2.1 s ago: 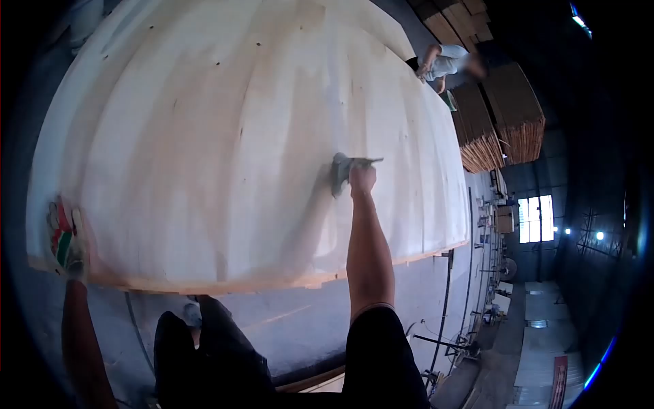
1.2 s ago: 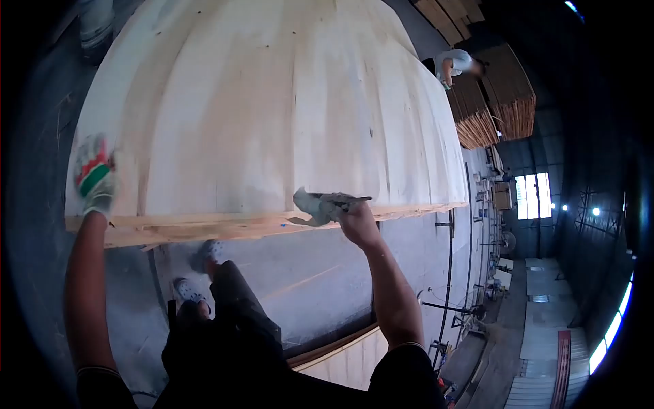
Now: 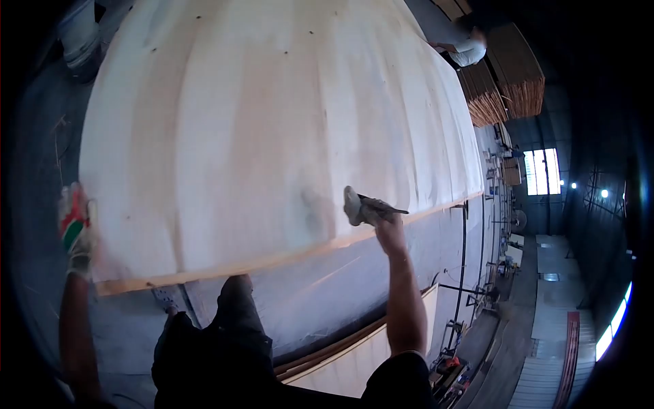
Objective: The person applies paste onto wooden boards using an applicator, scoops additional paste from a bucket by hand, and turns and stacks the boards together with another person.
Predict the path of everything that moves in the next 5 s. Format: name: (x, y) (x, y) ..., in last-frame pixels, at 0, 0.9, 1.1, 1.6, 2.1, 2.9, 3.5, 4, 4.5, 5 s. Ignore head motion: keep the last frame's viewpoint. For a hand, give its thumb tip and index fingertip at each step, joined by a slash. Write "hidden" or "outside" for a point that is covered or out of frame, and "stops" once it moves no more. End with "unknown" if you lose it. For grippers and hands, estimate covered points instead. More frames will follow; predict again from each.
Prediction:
paste-covered scraper applicator: (366, 208) (171, 60) (161, 40) (143, 217) (142, 256) (76, 115) hidden outside outside outside
left hand: (89, 205)/(76, 186) (94, 173)/(80, 166) (96, 177)/(82, 170) (82, 180)/(79, 172) (75, 348)/(79, 343) (37, 128)/(44, 129) unknown
right hand: (364, 208)/(358, 200) (175, 64)/(169, 59) (163, 28)/(166, 30) (157, 225)/(144, 210) (151, 271)/(139, 248) (74, 112)/(82, 106) unknown

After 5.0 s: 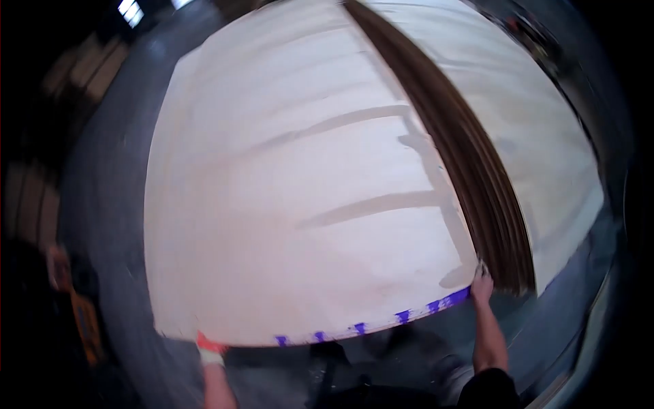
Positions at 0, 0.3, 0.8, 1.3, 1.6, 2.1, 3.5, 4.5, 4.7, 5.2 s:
paste-covered scraper applicator: (480, 269) (450, 276) (414, 279) (446, 305) (478, 373) outside outside (127, 302) (135, 299) (138, 320)
pale plywood board with purple edge marks: (301, 169) (386, 190) (593, 177) (598, 194) (591, 210) (594, 303) (594, 303) hidden hidden hidden
left hand: (202, 326)/(214, 317) (230, 350)/(238, 341) (556, 272)/(547, 239) (515, 289)/(525, 272) (530, 279)/(536, 266) outside/(499, 405) outside (83, 323)/(81, 321) (69, 306)/(69, 304) (72, 278)/(74, 278)
right hand: (482, 264)/(485, 260) (448, 280)/(446, 278) (419, 278)/(409, 277) (456, 303)/(446, 302) (478, 371)/(476, 369) outside outside (125, 305)/(127, 297) (133, 302)/(137, 296) (135, 323)/(140, 322)

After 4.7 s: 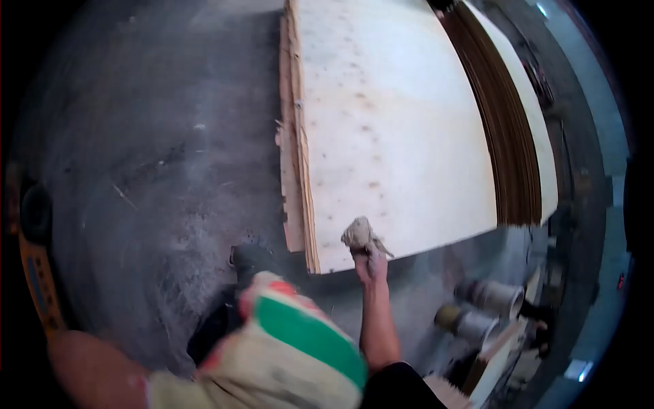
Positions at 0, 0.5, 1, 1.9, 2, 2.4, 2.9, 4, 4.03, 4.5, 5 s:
paste-covered scraper applicator: (362, 237) (344, 277) (337, 251) (323, 119) (307, 107) (408, 117) (368, 102) (298, 35) (297, 32) (309, 9) (386, 13)
left hand: (285, 360)/(276, 352) (253, 223)/(261, 218) (304, 163)/(311, 165) (346, 49)/(351, 42) (361, 50)/(362, 42) (374, 53)/(368, 42) (372, 52)/(368, 40) outside outside outside outside
right hand: (367, 241)/(365, 230) (343, 284)/(348, 279) (334, 251)/(338, 254) (316, 119)/(319, 122) (308, 109)/(311, 112) (407, 117)/(407, 119) (364, 105)/(369, 103) (294, 32)/(301, 37) (292, 30)/(300, 34) (311, 7)/(313, 12) (384, 11)/(386, 13)

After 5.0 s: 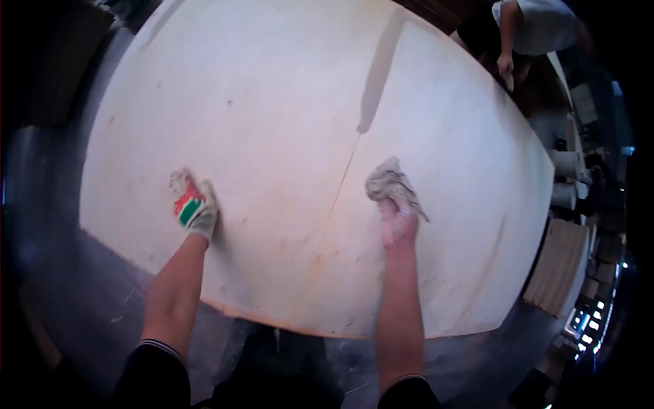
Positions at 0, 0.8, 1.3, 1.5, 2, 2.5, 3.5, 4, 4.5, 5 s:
paste-covered scraper applicator: (393, 187) (300, 306) (282, 322) (246, 316) (166, 274) (162, 55) (114, 219) (76, 210) outside hidden
left hand: (213, 189)/(195, 178) (193, 207)/(175, 185) (150, 252)/(137, 224) (151, 257)/(136, 227) (83, 185)/(81, 179) (97, 161)/(98, 160) (69, 244)/(71, 248) (61, 136)/(68, 137) (87, 43)/(91, 44) unknown
right hand: (389, 192)/(387, 184) (309, 321)/(311, 310) (284, 328)/(287, 318) (248, 328)/(250, 320) (162, 274)/(168, 266) (163, 48)/(169, 46) (114, 226)/(117, 218) (78, 207)/(82, 195) outside unknown

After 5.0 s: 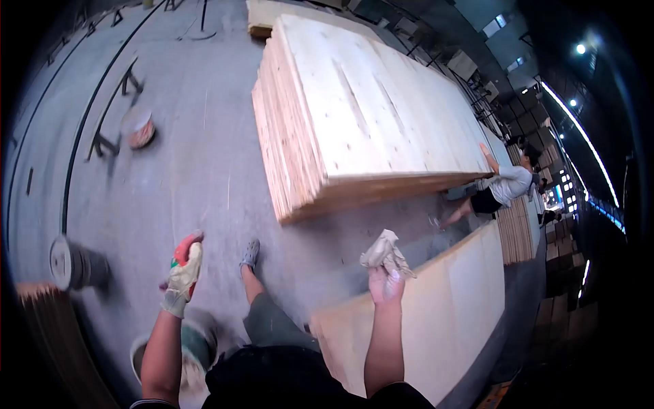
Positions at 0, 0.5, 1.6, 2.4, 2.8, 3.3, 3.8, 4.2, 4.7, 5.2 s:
paste-covered scraper applicator: (385, 255) (321, 58) (311, 2) (307, 33) (306, 18) (384, 33) (396, 76) (362, 39) (366, 34) (393, 44)
left hand: (194, 255)/(197, 246) (144, 215)/(151, 226) (234, 15)/(231, 17) (369, 25)/(372, 30) (393, 45)/(395, 49) (412, 66)/(418, 67) (413, 63)/(418, 65) (411, 63)/(417, 64) (410, 61)/(416, 63) (423, 66)/(428, 69)
right hand: (389, 265)/(390, 248) (318, 52)/(319, 50) (311, 2)/(311, 3) (308, 31)/(307, 34) (306, 16)/(305, 18) (386, 32)/(386, 36) (397, 74)/(396, 77) (358, 34)/(362, 38) (365, 32)/(368, 35) (394, 44)/(395, 47)

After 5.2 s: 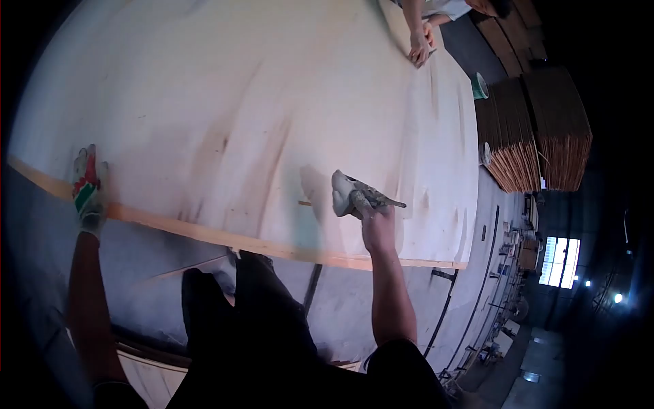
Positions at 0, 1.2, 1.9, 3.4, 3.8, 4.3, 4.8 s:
paste-covered scraper applicator: (358, 196) (213, 20) (91, 201) (34, 151) (44, 132) (30, 166) hidden
left hand: (99, 163)/(90, 144) (47, 120)/(40, 112) (44, 126)/(38, 116) unknown
right hand: (356, 195)/(352, 184) (221, 13)/(224, 13) (100, 214)/(96, 193) (31, 156)/(36, 148) (42, 133)/(48, 126) (29, 163)/(33, 159) unknown

